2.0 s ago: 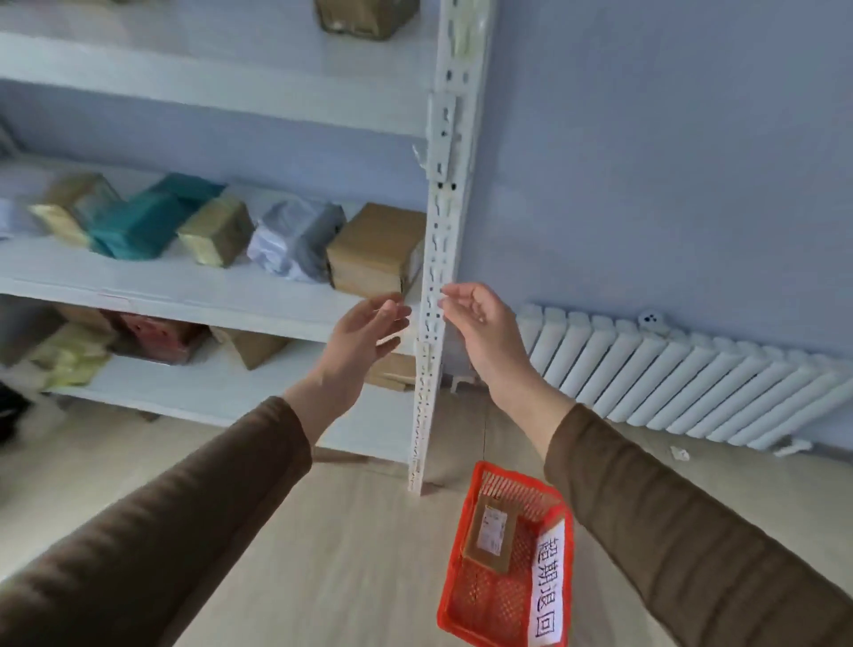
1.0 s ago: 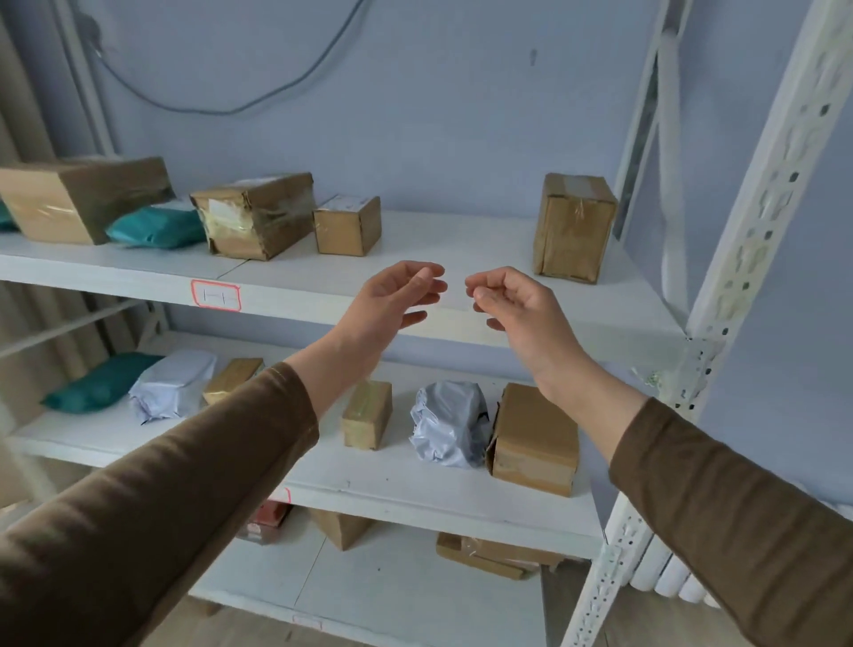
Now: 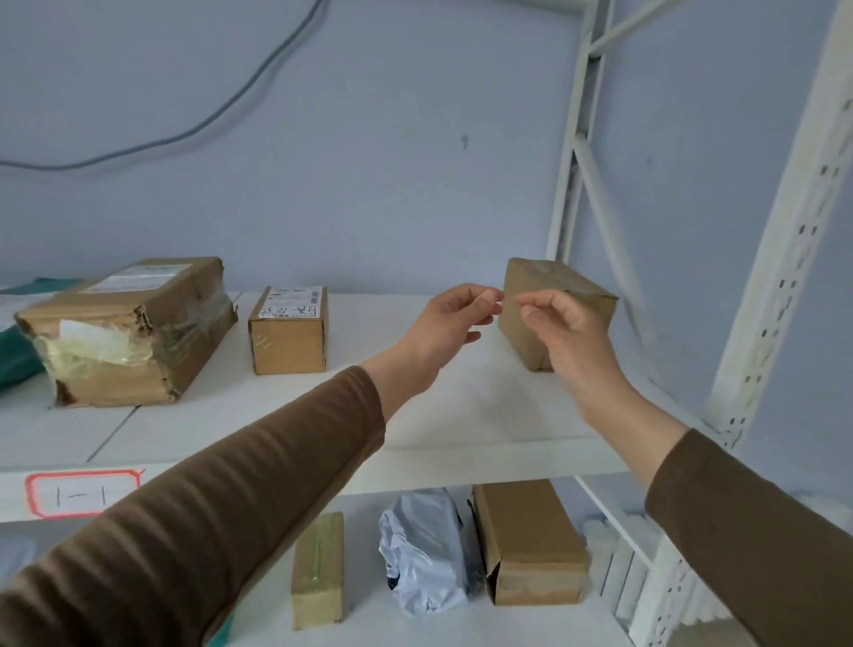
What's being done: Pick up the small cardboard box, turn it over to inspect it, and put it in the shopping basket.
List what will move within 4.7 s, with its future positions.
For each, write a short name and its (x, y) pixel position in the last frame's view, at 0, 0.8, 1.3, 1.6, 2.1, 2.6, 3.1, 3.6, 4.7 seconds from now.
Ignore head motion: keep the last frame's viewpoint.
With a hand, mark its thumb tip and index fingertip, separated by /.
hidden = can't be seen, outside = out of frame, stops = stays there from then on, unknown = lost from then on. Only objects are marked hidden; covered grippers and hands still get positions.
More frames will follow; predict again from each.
small cardboard box with white label: (289, 330) (289, 330) (289, 330) (298, 331) (379, 298) (649, 438) outside outside outside
left hand: (489, 295)/(500, 300) (536, 288)/(526, 280) (286, 272)/(260, 262) (275, 308)/(284, 322) (348, 346)/(343, 301) (605, 487)/(590, 428) outside outside outside
right hand: (529, 304)/(517, 298) (557, 293)/(560, 265) (356, 315)/(375, 296) (323, 320)/(316, 325) (407, 340)/(419, 325) (695, 506)/(698, 459) outside outside outside

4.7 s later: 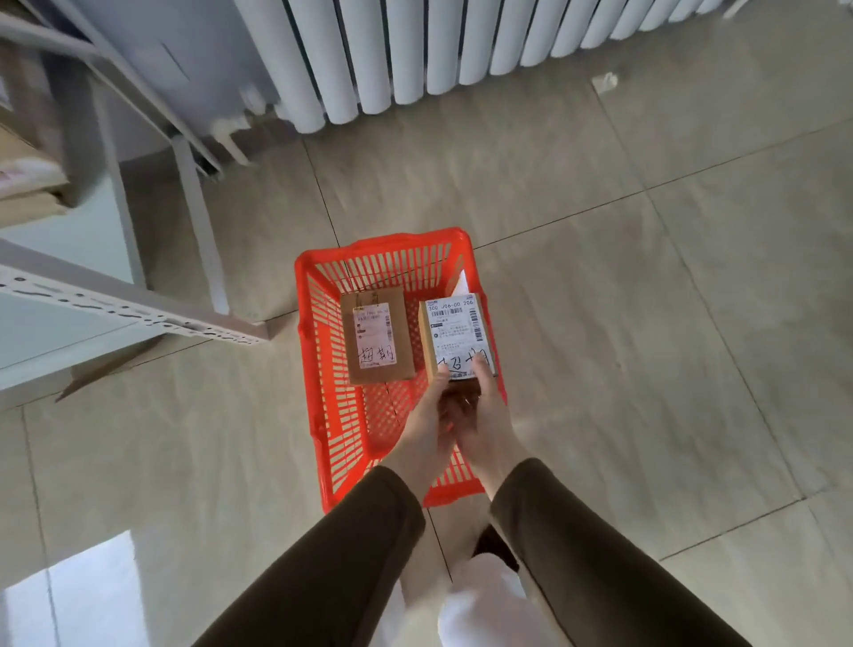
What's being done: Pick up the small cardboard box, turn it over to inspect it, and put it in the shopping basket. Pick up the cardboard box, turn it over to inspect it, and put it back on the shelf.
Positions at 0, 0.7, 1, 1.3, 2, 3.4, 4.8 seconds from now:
small cardboard box with white label: (456, 340) (426, 310) (420, 306) stops
left hand: (456, 365)/(454, 374) (424, 335)/(444, 343) (422, 347)/(446, 357) (354, 324)/(384, 337) unknown
right hand: (474, 359)/(455, 359) (435, 320)/(426, 331) (439, 332)/(429, 339) (421, 312)/(398, 328) unknown

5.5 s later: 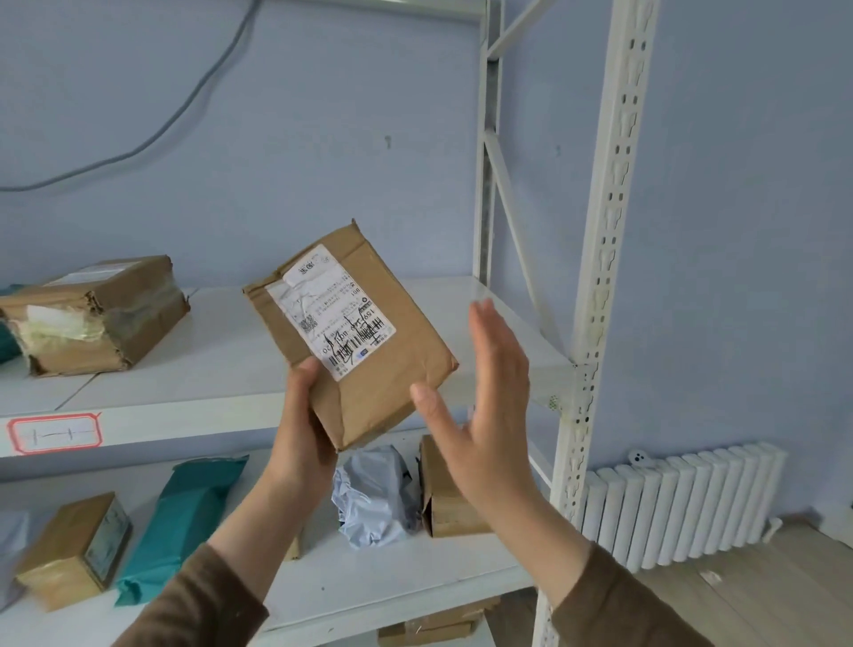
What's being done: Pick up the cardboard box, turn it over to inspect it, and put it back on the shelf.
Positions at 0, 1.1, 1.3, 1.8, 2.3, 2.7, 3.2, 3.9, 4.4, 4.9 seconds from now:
worn brown cardboard box: (352, 334) (389, 321) (370, 297) (275, 291) (266, 321) stops
smooth rectangular cardboard box: (449, 494) (449, 494) (449, 494) (449, 494) (449, 494) (449, 494) (460, 479) (470, 516) (468, 536) (438, 540)
left hand: (314, 355)/(341, 340) (352, 358)/(321, 302) (318, 322)/(301, 303) (245, 286)/(255, 298) (233, 278)/(198, 273) (378, 428)/(375, 387) (434, 497)/(421, 480) (432, 490)/(440, 497) (427, 538)/(444, 529) (392, 593)/(394, 560)
right hand: (417, 379)/(467, 307) (431, 356)/(421, 347) (412, 319)/(409, 319) (304, 281)/(304, 301) (305, 294)/(324, 289) (418, 404)/(409, 390) (497, 484)/(505, 470) (510, 490)/(510, 503) (537, 558)/(526, 545) (511, 598)/(496, 546)

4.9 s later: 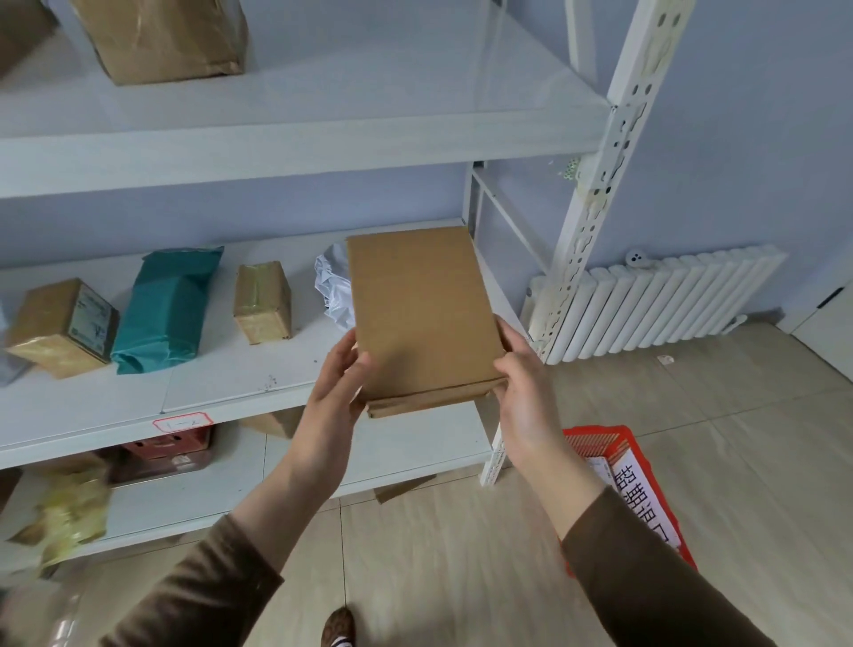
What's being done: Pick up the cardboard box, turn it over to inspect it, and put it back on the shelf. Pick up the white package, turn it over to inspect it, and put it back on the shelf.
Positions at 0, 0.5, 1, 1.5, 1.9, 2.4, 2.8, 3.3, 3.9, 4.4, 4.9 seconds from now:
smooth rectangular cardboard box: (422, 317) (349, 357) (369, 387) (435, 332) (466, 281) (459, 267) stops
white plastic package: (335, 284) (335, 284) (335, 284) (335, 284) (335, 284) (335, 284) (335, 284) (351, 269) (349, 324) (434, 460) (448, 444)
left hand: (369, 357)/(372, 331) (316, 404)/(348, 396) (295, 386)/(331, 383) (397, 365)/(411, 347) (459, 316)/(456, 295) (452, 272)/(447, 262) (444, 256)/(424, 248) (340, 272)/(310, 261) (342, 348)/(336, 312) (386, 413)/(397, 440) (382, 388)/(415, 398)
right hand: (495, 363)/(483, 318) (384, 432)/(382, 373) (432, 471)/(433, 426) (449, 381)/(456, 360) (493, 296)/(488, 297) (489, 264)/(482, 265) (485, 245)/(499, 233) (369, 275)/(380, 268) (383, 339)/(389, 326) (468, 412)/(454, 424) (483, 390)/(471, 392)

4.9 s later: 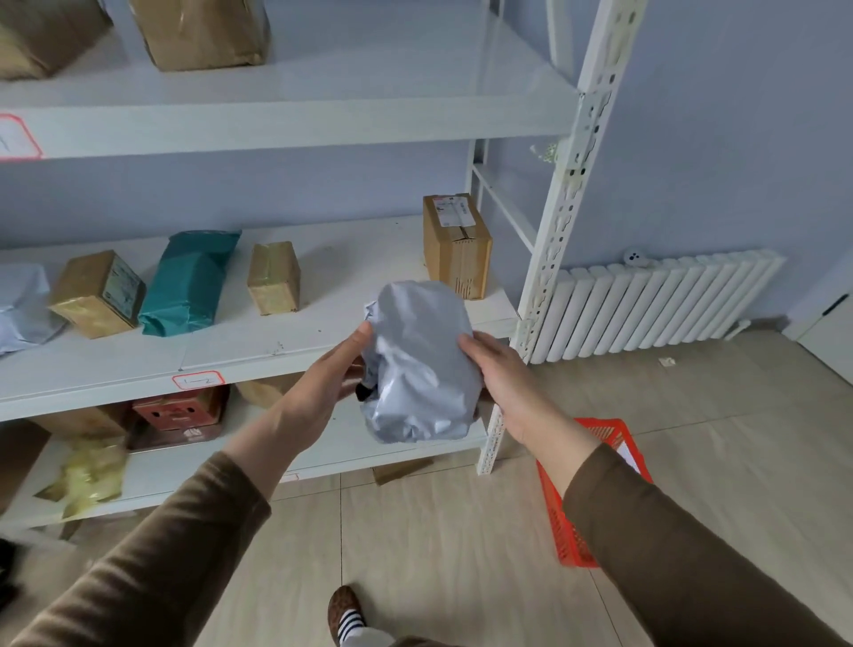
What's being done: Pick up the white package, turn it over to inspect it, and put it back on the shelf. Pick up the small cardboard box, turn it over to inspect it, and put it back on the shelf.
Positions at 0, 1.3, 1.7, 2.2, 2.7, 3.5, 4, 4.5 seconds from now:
white plastic package: (420, 360) (410, 355) (378, 310) (367, 254) (367, 252) (372, 259) stops
small yellow-taped cardboard box: (275, 277) (275, 277) (275, 277) (275, 277) (275, 277) (276, 274) (349, 340) (322, 343)
left hand: (368, 318)/(399, 338) (364, 400)/(371, 373) (352, 304)/(351, 303) (352, 260)/(343, 251) (343, 255)/(321, 241) (257, 277)/(261, 286) (301, 335)/(323, 320) (283, 352)/(328, 345)
right hand: (458, 333)/(450, 340) (436, 355)/(433, 351) (393, 314)/(407, 319) (380, 252)/(383, 264) (371, 247)/(393, 221) (277, 268)/(289, 270) (388, 338)/(351, 358) (314, 383)/(339, 339)

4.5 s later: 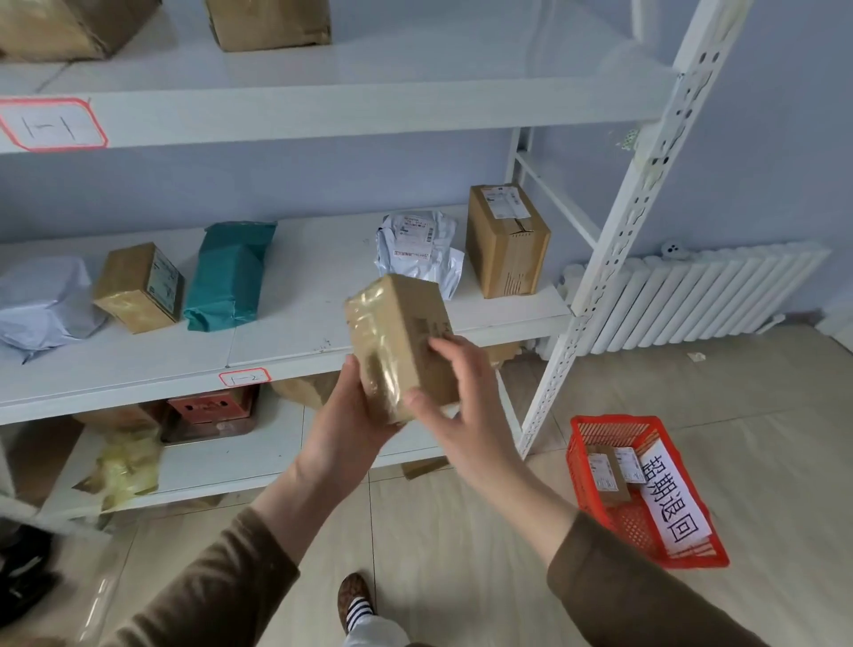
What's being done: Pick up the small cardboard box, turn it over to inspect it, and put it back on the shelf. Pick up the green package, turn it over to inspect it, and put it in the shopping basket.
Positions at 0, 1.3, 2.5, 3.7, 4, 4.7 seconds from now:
small yellow-taped cardboard box: (401, 345) (357, 324) (331, 265) stops
long green plastic package: (228, 275) (228, 275) (228, 275) (287, 340) (300, 361) (344, 361)
left hand: (363, 355)/(404, 347) (338, 350)/(344, 331) (277, 259)/(271, 249) (247, 420)/(254, 390) (290, 439)/(278, 394) (291, 427)/(305, 390)
right hand: (405, 391)/(424, 343) (394, 327)/(386, 330) (311, 260)/(316, 243) (290, 405)/(330, 370) (319, 431)/(338, 393) (341, 422)/(331, 412)

